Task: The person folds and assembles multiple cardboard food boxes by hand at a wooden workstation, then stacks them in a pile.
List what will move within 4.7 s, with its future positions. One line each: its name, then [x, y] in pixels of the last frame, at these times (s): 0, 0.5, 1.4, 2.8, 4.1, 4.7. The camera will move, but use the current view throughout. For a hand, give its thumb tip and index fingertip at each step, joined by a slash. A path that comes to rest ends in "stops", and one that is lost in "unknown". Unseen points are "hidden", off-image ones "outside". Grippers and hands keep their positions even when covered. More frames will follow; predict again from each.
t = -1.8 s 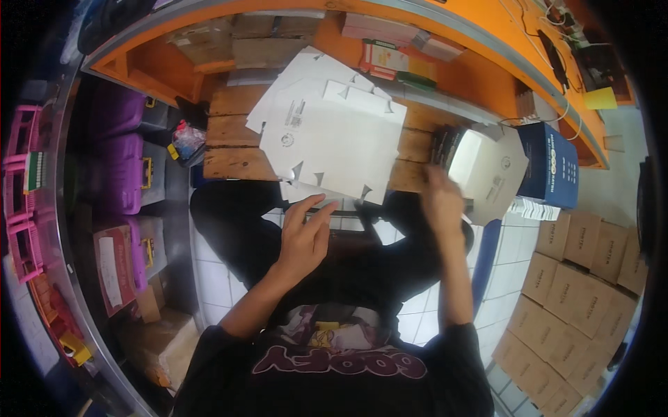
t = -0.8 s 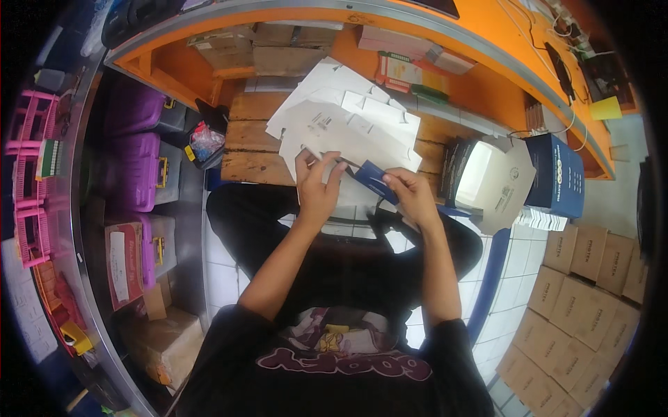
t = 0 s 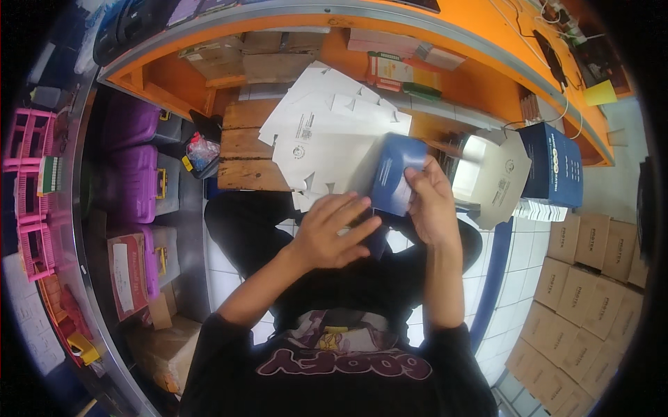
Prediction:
navy and white cardboard food box: [397, 177] [395, 194] [373, 194] [376, 185] [500, 174] [497, 178]
left hand: [369, 242]/[377, 217] [360, 217]/[365, 191] [333, 218]/[343, 204] [324, 198]/[317, 192] [367, 243]/[375, 229] [330, 231]/[334, 223]
right hand: [409, 169]/[403, 159] [385, 199]/[372, 191] [356, 258]/[351, 220] [398, 215]/[401, 210] [487, 214]/[484, 205] [352, 199]/[353, 178]

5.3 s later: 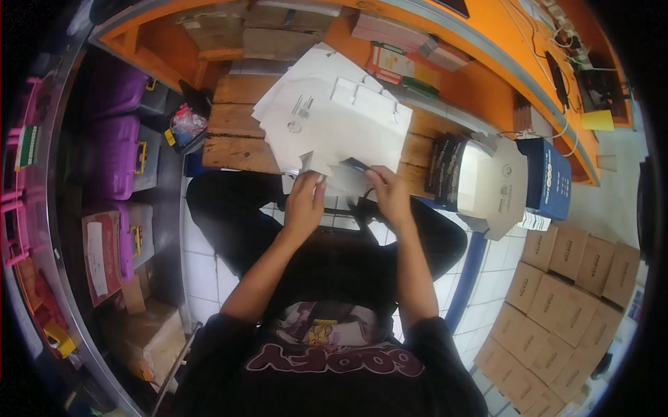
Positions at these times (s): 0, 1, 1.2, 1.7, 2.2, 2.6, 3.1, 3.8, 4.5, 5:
navy and white cardboard food box: [334, 136] [408, 163] [415, 179] [427, 186] [413, 195] [414, 202] [385, 176] [387, 178] [403, 167] [518, 182]
left hand: [322, 185]/[320, 172] [352, 177]/[374, 165] [374, 234]/[387, 194] [374, 231]/[379, 194] [366, 230]/[367, 178] [346, 239]/[351, 173] [314, 204]/[321, 173] [332, 196]/[327, 186] [353, 211]/[352, 206] [363, 220]/[369, 201]
right hand: [367, 176]/[365, 172] [375, 174]/[375, 166] [425, 156]/[411, 147] [419, 178]/[398, 167] [376, 197]/[363, 188] [420, 195]/[398, 176] [355, 220]/[351, 214] [362, 214]/[365, 210] [382, 212]/[383, 209] [475, 204]/[472, 189]

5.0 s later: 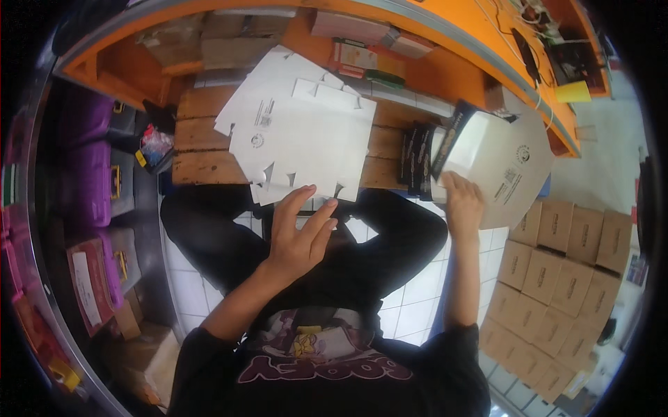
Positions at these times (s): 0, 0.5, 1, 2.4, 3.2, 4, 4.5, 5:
navy and white cardboard food box: [491, 162] [473, 167] stops
navy and white cardboard food box: [303, 141] [303, 141] [286, 141] [298, 129] [319, 144] [378, 174] [456, 220] [409, 219]
left hand: [329, 222]/[331, 203] [302, 209]/[306, 195] [292, 217]/[297, 208] [283, 185]/[282, 177] [294, 161]/[293, 151] [312, 213]/[316, 192] [336, 252]/[341, 219] [325, 211]/[331, 188]
right hand: [448, 189]/[443, 174] [347, 202]/[349, 172] [311, 182]/[315, 175] [330, 174]/[333, 170] [337, 174]/[331, 171] [344, 171]/[339, 162] [368, 177]/[370, 175] [352, 196]/[343, 178]

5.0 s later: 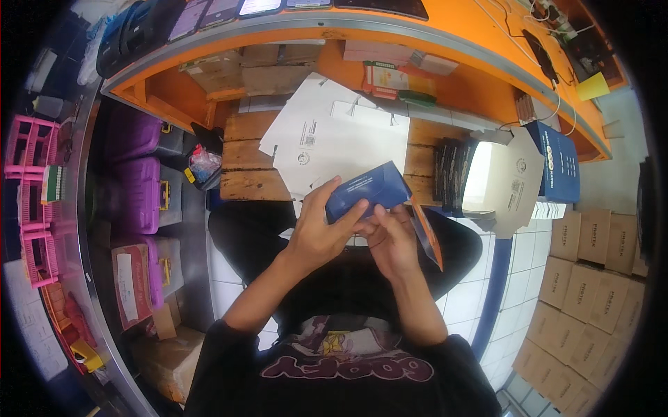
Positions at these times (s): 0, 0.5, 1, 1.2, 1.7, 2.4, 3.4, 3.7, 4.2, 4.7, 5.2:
navy and white cardboard food box: [381, 196] [376, 202] [390, 208] [369, 189] [379, 184] [373, 187] [411, 175] [522, 192] [507, 181] stops
navy and white cardboard food box: [339, 146] [339, 146] [339, 146] [339, 146] [339, 146] [339, 146] [339, 146] [339, 146] [339, 146] [341, 161] [332, 158]
left hand: [358, 222]/[362, 200] [367, 260]/[353, 199] [343, 241]/[344, 196] [330, 214]/[340, 206] [321, 234]/[332, 211] [326, 218]/[323, 209] [367, 239]/[372, 232] [370, 243]/[372, 226] [354, 238]/[358, 223] [324, 227]/[327, 216] [337, 235]/[341, 225]
right hand: [382, 208]/[375, 192] [381, 214]/[378, 203] [386, 201]/[377, 179] [354, 254]/[346, 216] [366, 226]/[365, 225] [360, 232]/[363, 228] [389, 238]/[384, 221] [490, 236]/[486, 230] [479, 218]/[483, 201] [354, 208]/[356, 184] [357, 200]/[366, 188]

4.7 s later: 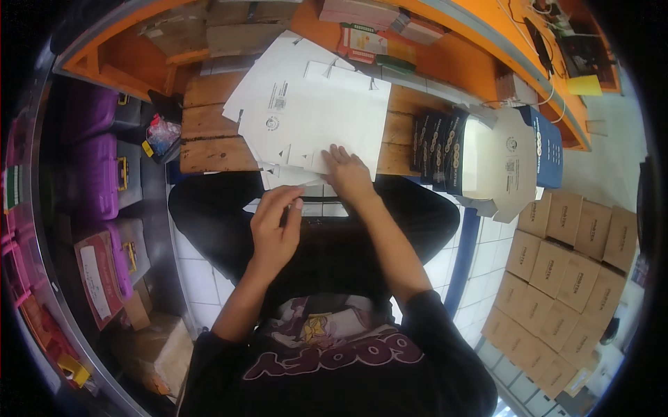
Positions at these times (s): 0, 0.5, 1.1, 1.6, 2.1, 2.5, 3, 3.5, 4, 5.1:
navy and white cardboard food box: [315, 127] [301, 126] [294, 139] [317, 121] [396, 137] [469, 183] [418, 190] [425, 204] [378, 172] [398, 157]
left hand: [298, 203]/[300, 191] [310, 209]/[315, 198] [310, 154]/[307, 137] [315, 154]/[313, 143] [326, 177]/[338, 164] [354, 232]/[357, 195] [331, 193]/[339, 169] [333, 234]/[325, 146] [290, 196]/[295, 169] [309, 193]/[304, 187]
right hand: [325, 177]/[327, 152] [329, 168]/[338, 155] [352, 168]/[347, 164] [346, 167]/[345, 164] [345, 171]/[346, 165] [400, 149]/[382, 141] [362, 175]/[341, 167] [387, 170]/[362, 154] [340, 223]/[333, 212] [342, 190]/[350, 190]

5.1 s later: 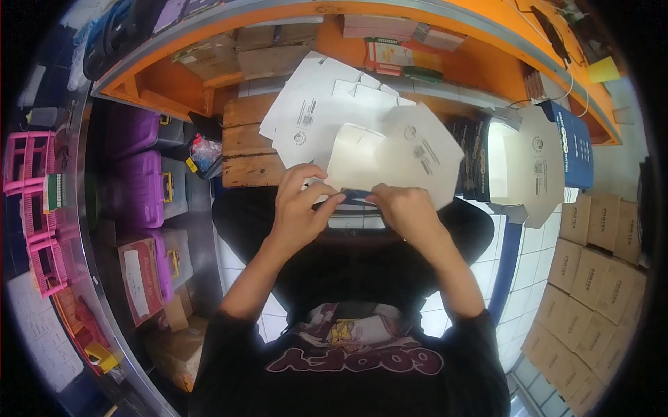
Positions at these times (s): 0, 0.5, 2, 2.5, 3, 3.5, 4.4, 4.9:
navy and white cardboard food box: [388, 162] [387, 173] [388, 175] [397, 169] [465, 162] [532, 167] stops
navy and white cardboard food box: [329, 120] [329, 120] [329, 120] [329, 120] [329, 120] [329, 120] [341, 142] [338, 138]
left hand: [339, 203]/[335, 198] [341, 200]/[338, 196] [340, 192]/[330, 189] [362, 212]/[358, 208] [398, 232]/[414, 226] [380, 228]/[387, 208] [340, 219]/[343, 209] [338, 215]/[340, 204]
right hand: [372, 201]/[381, 200] [371, 207]/[376, 203] [415, 199]/[417, 192] [405, 213]/[404, 209] [435, 227]/[428, 214] [508, 198]/[504, 166] [366, 183]/[374, 174] [371, 174]/[372, 170]

